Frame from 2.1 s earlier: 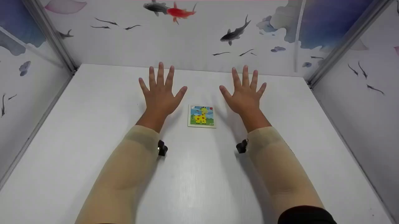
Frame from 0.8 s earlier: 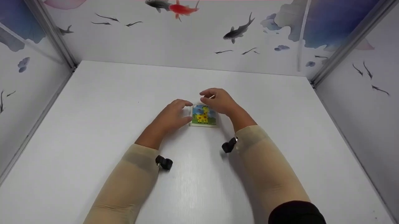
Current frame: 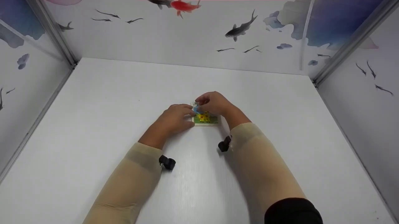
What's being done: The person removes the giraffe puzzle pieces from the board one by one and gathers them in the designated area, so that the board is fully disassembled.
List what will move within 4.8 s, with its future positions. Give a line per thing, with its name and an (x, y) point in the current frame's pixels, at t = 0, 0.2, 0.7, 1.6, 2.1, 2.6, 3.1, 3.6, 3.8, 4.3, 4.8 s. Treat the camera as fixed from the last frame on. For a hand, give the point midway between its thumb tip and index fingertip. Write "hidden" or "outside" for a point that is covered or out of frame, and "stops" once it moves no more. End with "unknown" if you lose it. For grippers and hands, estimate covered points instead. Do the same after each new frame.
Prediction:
light blue sky corner puzzle piece: (197, 108) (197, 108) (196, 108) (197, 108) (197, 107) (211, 98) (226, 102) (228, 104) stops
right hand: (200, 107) (198, 108) (199, 109) (199, 109) (201, 105) (216, 95) (232, 98) (234, 100) (235, 100) (225, 98) (205, 102)

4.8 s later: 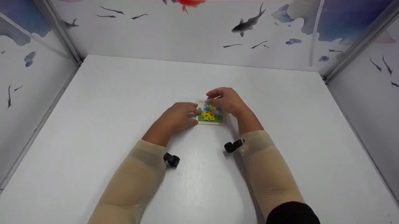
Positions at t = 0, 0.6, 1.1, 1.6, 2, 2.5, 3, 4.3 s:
giraffe head puzzle piece: (210, 106) (208, 107) (208, 107) (208, 106) (209, 105) (209, 105) (218, 97) (248, 103)
right hand: (211, 100) (209, 108) (209, 108) (209, 108) (210, 106) (211, 107) (222, 98) (254, 99)

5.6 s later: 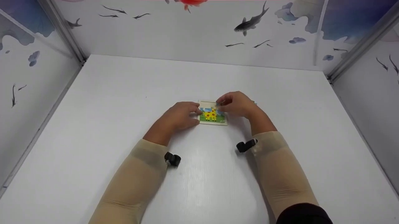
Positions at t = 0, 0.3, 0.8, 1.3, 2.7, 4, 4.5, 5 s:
blue corner puzzle piece with red sun: (219, 106) (219, 107) (219, 107) (219, 108) (232, 95) (266, 105) hidden hidden
right hand: (220, 107) (220, 110) (220, 112) (220, 111) (236, 94) (272, 103) (260, 97) (229, 97)

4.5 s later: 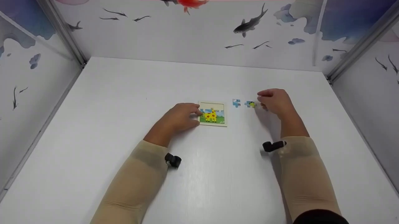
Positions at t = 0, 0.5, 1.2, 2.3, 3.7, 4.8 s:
blue-green puzzle piece with yellow tab: (205, 113) (205, 113) (205, 113) (204, 112) (204, 111) (239, 113)
right hand: (260, 98) (229, 98) (206, 105) (207, 113) (208, 108) (243, 109)

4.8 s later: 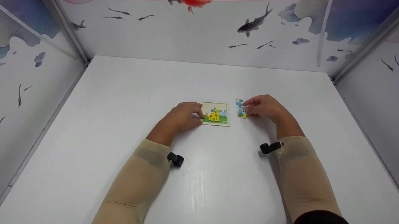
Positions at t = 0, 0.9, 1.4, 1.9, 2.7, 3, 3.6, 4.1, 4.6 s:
yellow giraffe body puzzle piece: (215, 114) (215, 114) (215, 114) (215, 114) (215, 114) (215, 114) (215, 112) (216, 112) (236, 108)
right hand: (246, 109) (246, 111) (235, 107) (220, 107) (217, 114) (216, 114) (218, 109) (219, 108) (238, 102)

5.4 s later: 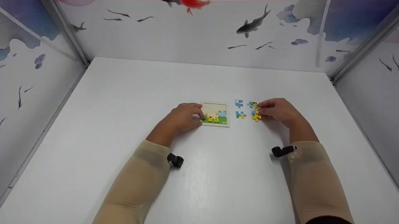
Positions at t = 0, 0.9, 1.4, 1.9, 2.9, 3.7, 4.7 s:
right hand: (259, 110) (260, 110) (245, 106) (224, 107) (222, 117) stops

